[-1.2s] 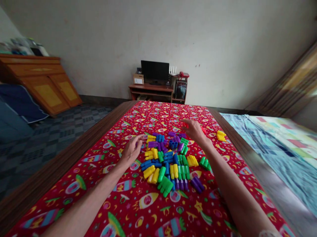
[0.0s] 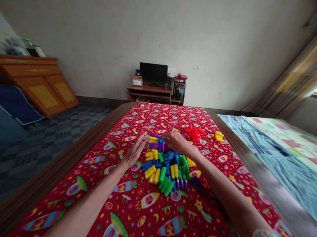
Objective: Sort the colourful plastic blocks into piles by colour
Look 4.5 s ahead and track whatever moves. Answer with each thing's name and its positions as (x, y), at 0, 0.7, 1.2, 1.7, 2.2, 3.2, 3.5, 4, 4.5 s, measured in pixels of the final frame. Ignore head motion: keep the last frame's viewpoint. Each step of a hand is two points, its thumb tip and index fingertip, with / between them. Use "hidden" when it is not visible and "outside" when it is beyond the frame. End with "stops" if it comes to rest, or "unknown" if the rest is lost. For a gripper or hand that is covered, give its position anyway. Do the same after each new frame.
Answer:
yellow plastic block: (153, 140) (166, 134) (218, 135) (224, 135) hidden hidden hidden hidden hidden
yellow plastic block: (153, 153) (153, 153) (149, 147) (161, 148) (209, 131) (219, 133) (219, 133) hidden hidden
yellow plastic block: (149, 157) (149, 157) (149, 157) (149, 157) (153, 156) (159, 151) (162, 149) (216, 133) hidden
yellow plastic block: hidden hidden hidden hidden hidden (173, 156) (173, 156) (158, 159) (154, 155)
left hand: (145, 141)/(146, 132) (153, 149)/(155, 145) (152, 149)/(151, 143) (159, 150)/(156, 148) (156, 156)/(155, 153) (166, 151)/(162, 146) (166, 152)/(164, 143) (157, 161)/(158, 158) (154, 158)/(155, 155)
right hand: (163, 139)/(161, 141) (168, 138)/(164, 131) (219, 138)/(215, 135) (174, 149)/(170, 146) (211, 131)/(209, 135) (168, 156)/(162, 147) (170, 152)/(166, 144) (219, 132)/(219, 133) (202, 133)/(199, 137)

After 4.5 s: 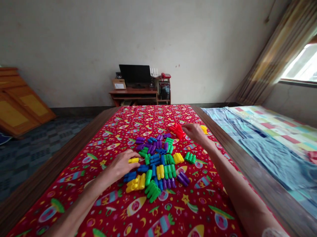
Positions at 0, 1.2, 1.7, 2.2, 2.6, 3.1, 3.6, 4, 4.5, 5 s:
yellow plastic block: (133, 184) (133, 184) (133, 184) (133, 184) (137, 183) (144, 155) (183, 123) (197, 128) hidden hidden
yellow plastic block: (141, 182) (141, 182) (141, 182) (141, 182) (141, 182) (141, 182) (143, 181) (143, 177) (149, 156) (178, 124)
yellow plastic block: (160, 172) (203, 132) hidden hidden hidden hidden hidden hidden hidden hidden
yellow plastic block: (134, 161) (139, 160) (144, 154) (192, 118) (204, 133) hidden hidden hidden hidden hidden
left hand: (139, 163)/(140, 160) (140, 163)/(140, 163) (144, 156)/(144, 155) (144, 171)/(143, 168) (135, 188)/(143, 177) (144, 155)/(143, 148) (143, 180)/(146, 169) (142, 182)/(147, 171) (150, 156)/(148, 148) (149, 159)/(152, 150)
right hand: (184, 130)/(183, 134) (206, 136)/(204, 128) (182, 133)/(178, 129) (194, 122)/(193, 122) (209, 130)/(207, 136) (177, 130)/(177, 137) (186, 125)/(186, 128) (198, 131)/(199, 134) (154, 162)/(148, 152) (178, 130)/(177, 127)

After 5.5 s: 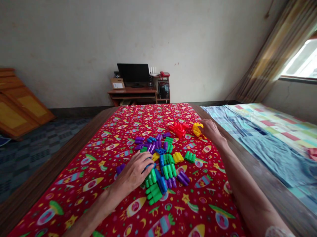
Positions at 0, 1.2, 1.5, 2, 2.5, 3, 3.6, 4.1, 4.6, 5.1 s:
yellow plastic block: (178, 157) (199, 125) (216, 131) (214, 131) (213, 131) (211, 124) (201, 126) hidden hidden hidden
yellow plastic block: (156, 157) (153, 152) (157, 152) (201, 125) (203, 127) hidden hidden hidden hidden hidden
green plastic block: (190, 157) (190, 157) (190, 157) (190, 157) (190, 157) (190, 157) (190, 157) (190, 157) (201, 152) (210, 148)
left hand: (153, 165)/(154, 166) (149, 152)/(150, 153) (154, 152)/(154, 152) (151, 157)/(157, 158) (147, 161)/(155, 163) (149, 164)/(157, 166) (149, 165)/(157, 167) (146, 162)/(154, 162) (133, 152)/(138, 145) (133, 152)/(138, 148)
right hand: (200, 127)/(198, 126) (197, 126)/(195, 123) (157, 155)/(151, 151) (201, 125)/(197, 121) (214, 127)/(212, 123) (211, 126)/(208, 122) (198, 128)/(194, 127) unknown

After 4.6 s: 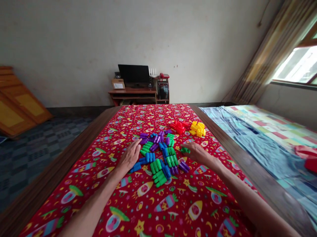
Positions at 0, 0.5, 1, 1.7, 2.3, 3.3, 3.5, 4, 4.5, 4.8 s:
green plastic block: (199, 146) (207, 143) stops
green plastic block: (170, 152) (170, 152) (164, 152) (207, 147) (204, 147) stops
left hand: (139, 145)/(142, 140) (139, 146)/(142, 143) (138, 146)/(142, 144) (139, 147)/(143, 146) stops

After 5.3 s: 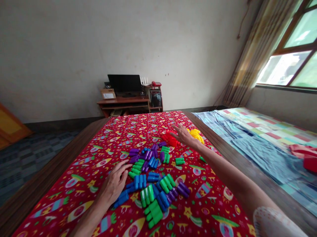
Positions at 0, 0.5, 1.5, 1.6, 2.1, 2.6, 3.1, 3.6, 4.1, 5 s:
small green plastic block: (180, 161) (180, 161) (180, 161) (180, 161) (180, 161) (180, 161) (180, 161) (180, 161) (180, 161) (203, 154)
right hand: (172, 136)/(171, 127) (191, 145)/(190, 132) (184, 139)/(180, 137) (185, 135)/(182, 134) (186, 132)/(183, 131) (193, 125)/(191, 132) (190, 140)/(193, 129) (189, 138)/(190, 128) (180, 159)/(176, 156) (176, 159)/(172, 156)

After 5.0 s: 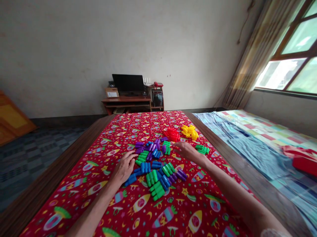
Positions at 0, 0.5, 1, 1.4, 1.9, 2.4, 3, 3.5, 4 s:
green plastic block: (167, 150) (190, 144) hidden hidden hidden hidden hidden hidden hidden
green plastic block: (166, 144) (166, 144) (166, 144) (167, 145) (196, 147) hidden hidden hidden hidden
green plastic block: (168, 170) (168, 170) (168, 170) (168, 170) (168, 170) (169, 165) (199, 149) stops
green plastic block: (152, 178) (152, 178) (152, 178) (152, 178) (152, 178) (152, 178) (152, 178) (146, 184) (166, 155)
right hand: (176, 152)/(173, 149) (189, 147)/(186, 143) (191, 142)/(190, 143) (169, 148)/(166, 145) (196, 150)/(196, 152) (171, 168)/(165, 165) (195, 148)/(193, 150) (152, 202)/(146, 190) (166, 160)/(166, 158)

